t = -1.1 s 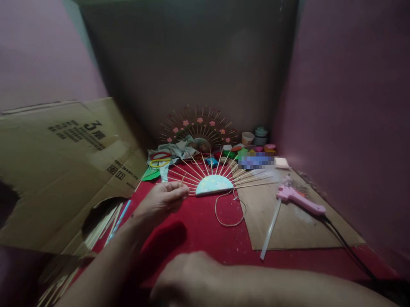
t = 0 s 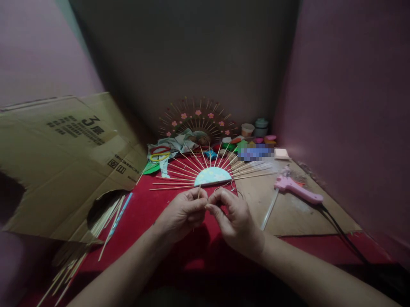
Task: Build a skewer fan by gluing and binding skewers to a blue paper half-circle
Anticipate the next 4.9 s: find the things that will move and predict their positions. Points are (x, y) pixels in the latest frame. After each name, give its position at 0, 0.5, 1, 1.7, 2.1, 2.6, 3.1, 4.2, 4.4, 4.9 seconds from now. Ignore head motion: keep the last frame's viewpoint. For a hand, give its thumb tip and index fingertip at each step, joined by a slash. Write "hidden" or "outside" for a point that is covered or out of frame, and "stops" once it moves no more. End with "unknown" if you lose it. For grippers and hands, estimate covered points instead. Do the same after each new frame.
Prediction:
skewer fan with blue half-circle base: (213, 171) (213, 171) (213, 169) (224, 151) (227, 156) (227, 158) (227, 159) (228, 162) stops
short bamboo skewer piece: (199, 194) hidden hidden (183, 145) (202, 166) (201, 171) (201, 172) hidden hidden hidden
left hand: (208, 196)/(202, 199) (189, 173)/(187, 176) (201, 173)/(202, 175) (185, 150)/(188, 155) (197, 173)/(199, 173) (198, 180)/(203, 172) (198, 180)/(203, 173) (194, 184)/(200, 183) (191, 182)/(200, 182) (192, 181)/(201, 178)
right hand: (210, 207)/(210, 214) (197, 237)/(193, 226) (224, 178)/(222, 174) (228, 163)/(231, 160) (233, 169)/(232, 158) (235, 171)/(233, 159) stops

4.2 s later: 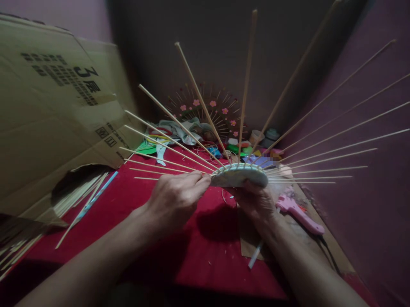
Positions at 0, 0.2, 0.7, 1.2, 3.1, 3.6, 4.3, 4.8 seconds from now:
skewer fan with blue half-circle base: (239, 167) (237, 167) (236, 167) (235, 167) (233, 170) stops
right hand: (243, 181)/(243, 168) (242, 182)/(244, 169) (245, 182)/(245, 169) (245, 182)/(245, 170) (236, 185)/(238, 176) (236, 185)/(236, 175) (232, 188)/(226, 179) (235, 186)/(233, 176)

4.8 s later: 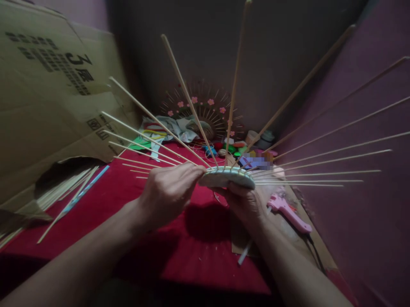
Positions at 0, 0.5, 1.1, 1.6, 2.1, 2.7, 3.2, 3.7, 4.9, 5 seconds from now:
left hand: (193, 179)/(206, 175) (199, 178)/(210, 176) (206, 180)/(215, 176) (211, 177)/(216, 175) (218, 180)/(224, 178) (224, 182)/(225, 182) (217, 184)/(227, 179) (228, 194)/(228, 203) (177, 204)/(182, 204) (176, 206)/(183, 209)
right hand: (228, 184)/(227, 174) (226, 185)/(225, 174) (227, 184)/(226, 172) (226, 184)/(224, 173) (222, 187)/(219, 177) (223, 191)/(220, 181) (229, 183)/(221, 180) (228, 189)/(221, 186) (229, 189)/(229, 173) (228, 189)/(228, 174)

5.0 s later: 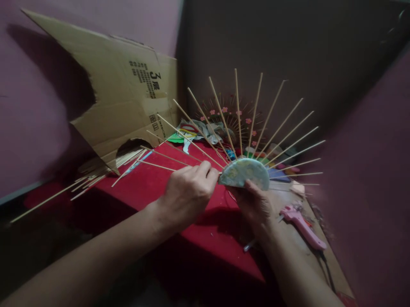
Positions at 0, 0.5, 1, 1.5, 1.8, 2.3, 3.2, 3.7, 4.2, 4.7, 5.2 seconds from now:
left hand: (206, 178)/(209, 183) (209, 176)/(209, 180) (212, 175)/(211, 179) (217, 172)/(215, 179) (203, 172)/(207, 176) (207, 178)/(210, 181) (204, 179)/(208, 183) (210, 178)/(213, 182) (204, 177)/(210, 178) (206, 177)/(211, 178) (210, 177)/(213, 181)

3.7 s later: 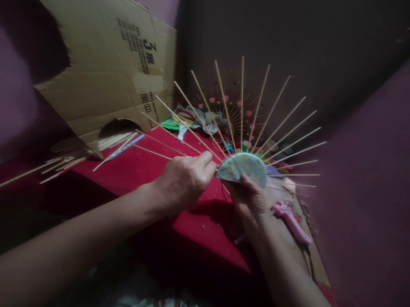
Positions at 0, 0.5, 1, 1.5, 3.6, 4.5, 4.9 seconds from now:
skewer fan with blue half-circle base: (242, 157) (241, 158) (241, 157) (242, 159) (263, 145) (245, 123) (244, 125)
short bamboo skewer piece: (215, 167) (215, 167) (216, 167) hidden (176, 143) hidden hidden
left hand: (206, 170)/(209, 174) (200, 168)/(206, 170) (203, 167)/(207, 170) (207, 168)/(209, 172) (172, 144)/(178, 145) (227, 128)/(229, 127) (227, 134)/(233, 137)
right hand: (241, 176)/(245, 164) (241, 176)/(247, 163) (240, 177)/(245, 164) (241, 178)/(245, 161) (257, 159)/(262, 153) (268, 151)/(264, 144) (261, 147)/(252, 150)

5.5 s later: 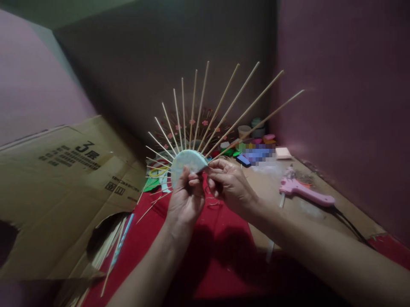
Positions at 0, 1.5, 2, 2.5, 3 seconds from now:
skewer fan with blue half-circle base: (192, 157) (209, 156) (206, 161) (200, 160) (182, 157)
pink hot glue gun: (303, 192) (303, 192) (303, 192) (303, 192) (290, 182)
left hand: (188, 171)/(191, 170) (190, 179)/(187, 178) (182, 176)/(179, 179) (180, 177)/(176, 179) (168, 178)/(165, 179)
right hand: (204, 169)/(210, 170) (226, 155)/(223, 154) (222, 158)/(220, 156) (217, 155)/(213, 160) (297, 182)/(287, 167)

